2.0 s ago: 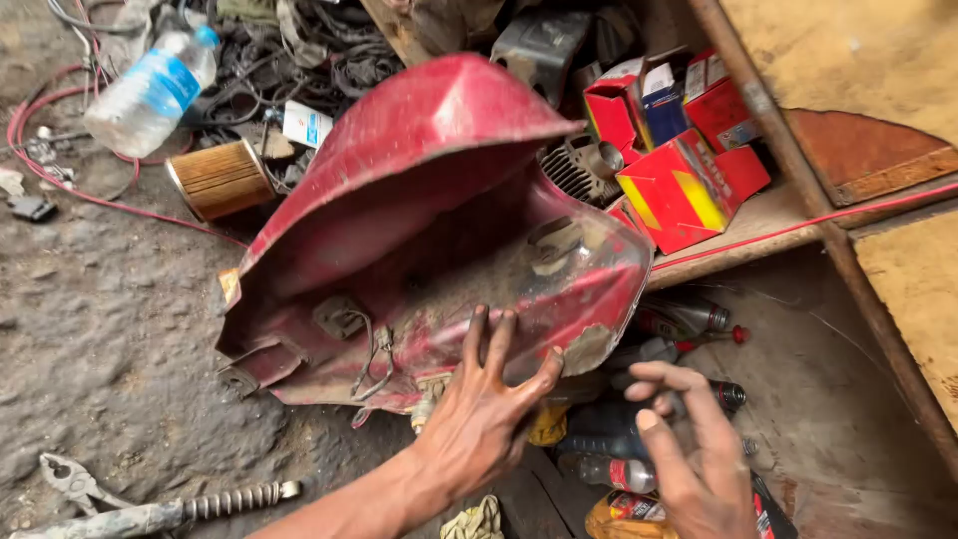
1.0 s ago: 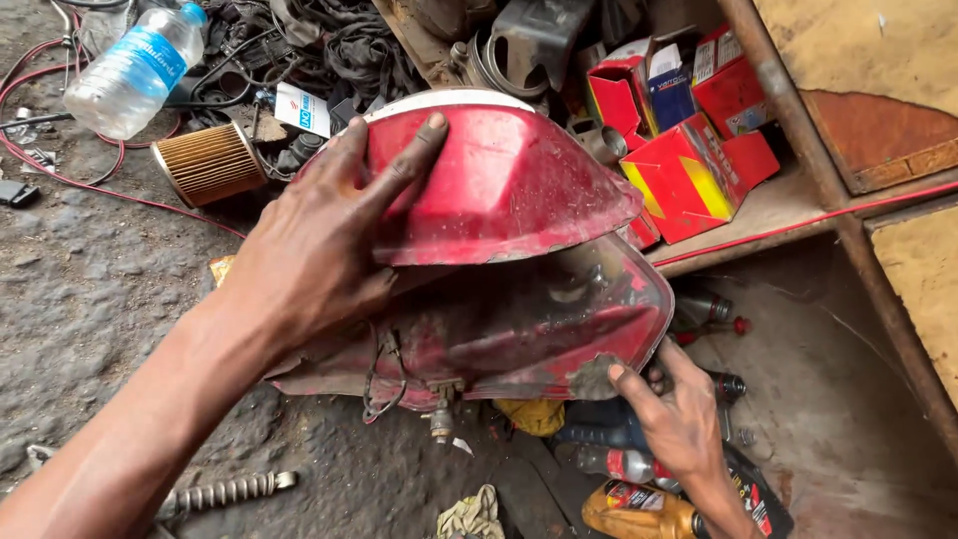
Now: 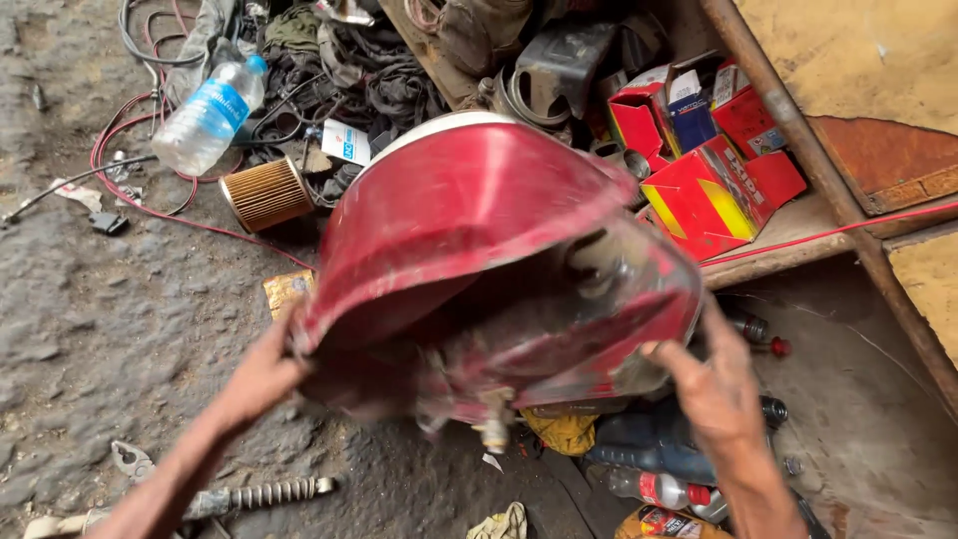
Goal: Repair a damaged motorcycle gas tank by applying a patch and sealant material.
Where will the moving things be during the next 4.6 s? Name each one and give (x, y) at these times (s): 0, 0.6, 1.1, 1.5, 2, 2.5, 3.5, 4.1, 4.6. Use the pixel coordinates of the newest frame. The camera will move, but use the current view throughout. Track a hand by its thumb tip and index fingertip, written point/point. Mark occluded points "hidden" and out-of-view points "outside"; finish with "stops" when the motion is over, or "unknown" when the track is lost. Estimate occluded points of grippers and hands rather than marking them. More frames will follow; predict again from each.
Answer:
red motorcycle fuel tank: (494, 273) (494, 309) (472, 298) (461, 302) (465, 314) (521, 356) (618, 453) (604, 450) (568, 442)
left hand: (313, 362)/(307, 294) (331, 433)/(315, 364) (288, 405)/(280, 334) (297, 410)/(276, 322) (286, 430)/(277, 328) (316, 437)/(316, 346) (423, 444)/(443, 380) (419, 452)/(441, 377) (428, 509)/(419, 416)
right hand: (650, 347)/(665, 271) (658, 346)/(668, 269) (631, 363)/(642, 294) (626, 343)/(645, 272) (640, 351)/(658, 276) (703, 486)/(745, 414) outside outside outside

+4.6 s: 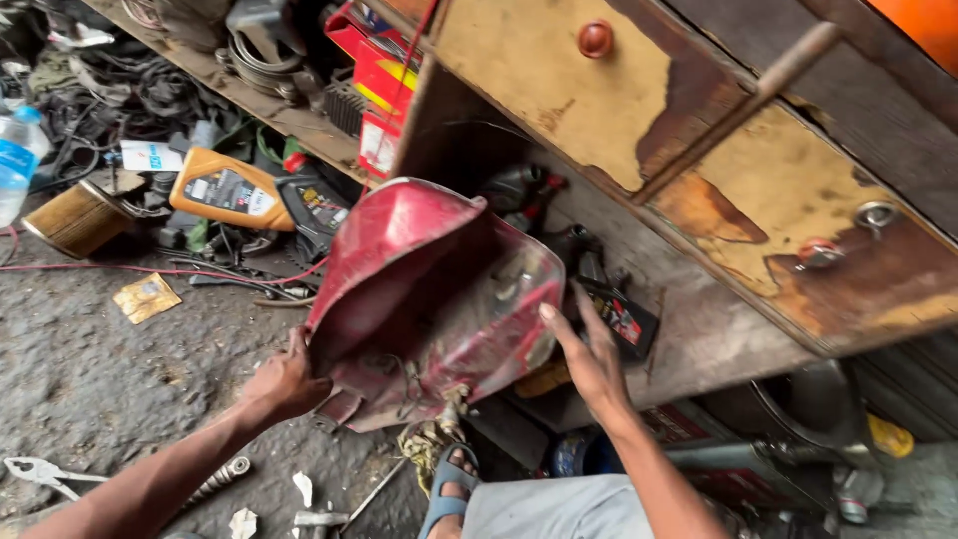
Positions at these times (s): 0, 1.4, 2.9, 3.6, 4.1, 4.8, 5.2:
grey sealant putty patch: hidden (562, 438) (541, 404) (547, 373) (544, 351) stops
left hand: (326, 382)/(300, 330) (552, 461)/(551, 418) (526, 404)/(530, 402) (535, 371)/(536, 372) (539, 351)/(537, 352) (542, 351)/(538, 357) (541, 362)/(538, 347)
right hand: (548, 311)/(577, 282) (574, 445)/(562, 423) (558, 403)/(549, 404) (562, 385)/(561, 368) (547, 360)/(552, 341) (551, 361)/(571, 341) (551, 355)/(567, 336)

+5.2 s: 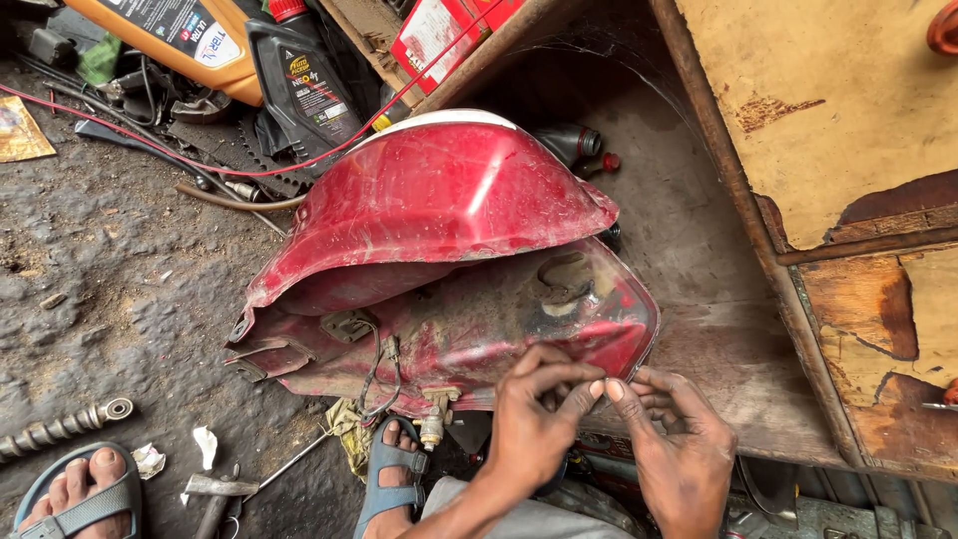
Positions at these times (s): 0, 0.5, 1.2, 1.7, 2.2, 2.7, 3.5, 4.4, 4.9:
left hand: (599, 392)/(598, 373) (612, 439)/(602, 381) (595, 417)/(599, 379) (601, 412)/(601, 373) (601, 412)/(601, 371) (596, 410)/(605, 372) (598, 405)/(602, 380) (580, 411)/(586, 370) (577, 407)/(581, 373)
right hand: (613, 388)/(633, 368) (616, 391)/(630, 369) (626, 386)/(628, 370) (617, 399)/(626, 373) (606, 402)/(626, 368) (601, 409)/(627, 371) (624, 397)/(627, 366) stops

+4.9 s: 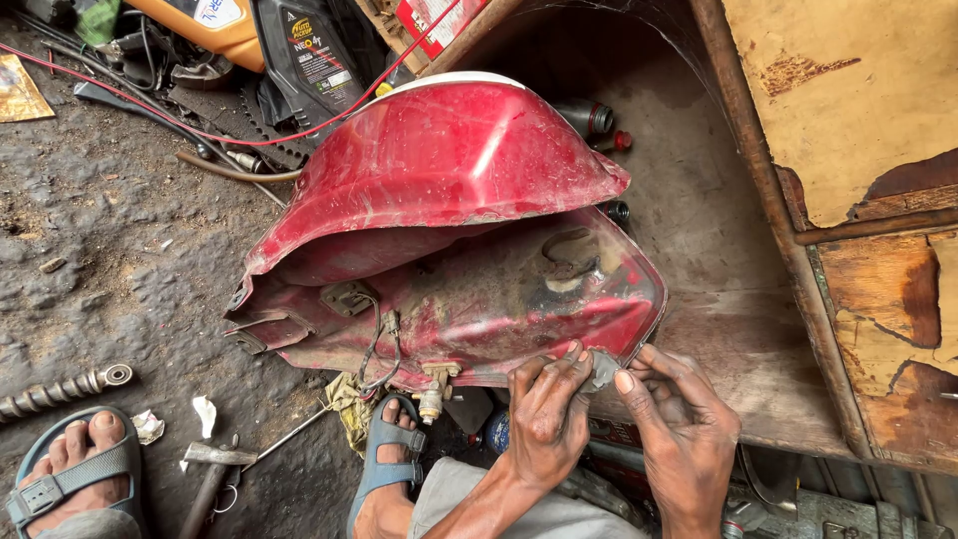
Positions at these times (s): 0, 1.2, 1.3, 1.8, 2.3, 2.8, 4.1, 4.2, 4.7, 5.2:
left hand: (580, 392)/(586, 356) (578, 400)/(562, 343) (597, 404)/(578, 353) (601, 408)/(588, 357) (603, 431)/(612, 363) (596, 432)/(594, 350) (582, 428)/(591, 353) (582, 433)/(590, 354) (597, 451)/(604, 361) (607, 426)/(592, 363)

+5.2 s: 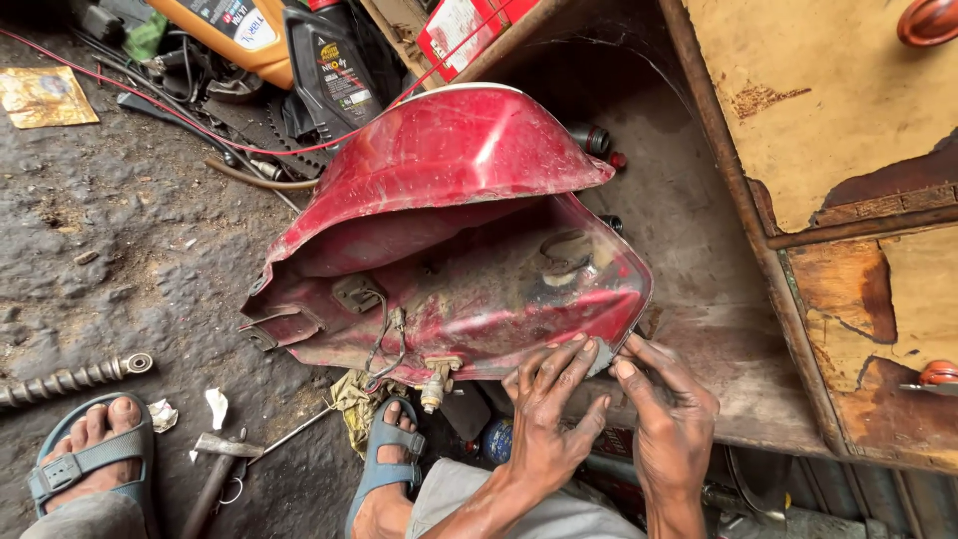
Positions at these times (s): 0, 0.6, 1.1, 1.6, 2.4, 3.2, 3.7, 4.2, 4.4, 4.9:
left hand: (604, 406)/(591, 344) (584, 382)/(593, 349) (573, 387)/(595, 359) (586, 389)/(609, 353) (580, 414)/(581, 360) (560, 422)/(580, 365) (579, 430)/(586, 357) (586, 428)/(578, 338) (599, 436)/(601, 348) (590, 428)/(599, 355)

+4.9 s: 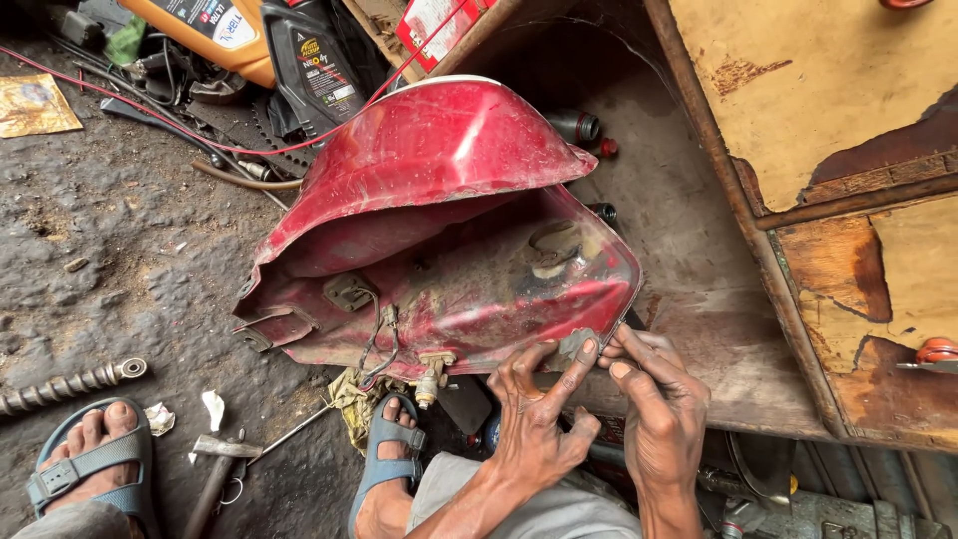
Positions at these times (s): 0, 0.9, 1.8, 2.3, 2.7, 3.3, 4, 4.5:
grey sealant putty patch: (579, 346) hidden (584, 325) (573, 318) (578, 320) stops
left hand: (586, 421)/(592, 348) (616, 374)/(605, 322) (580, 386)/(578, 316) (568, 371)/(564, 300) (579, 366)/(568, 308) (557, 359)/(571, 319) (558, 357)/(564, 321) (557, 360)/(561, 325)
right hand: (622, 373)/(618, 329) (651, 361)/(646, 330) (601, 316)/(615, 304) (593, 320)/(605, 311) (606, 318)/(606, 312) (610, 324)/(612, 311) (612, 331)/(615, 312) (611, 333)/(616, 311)

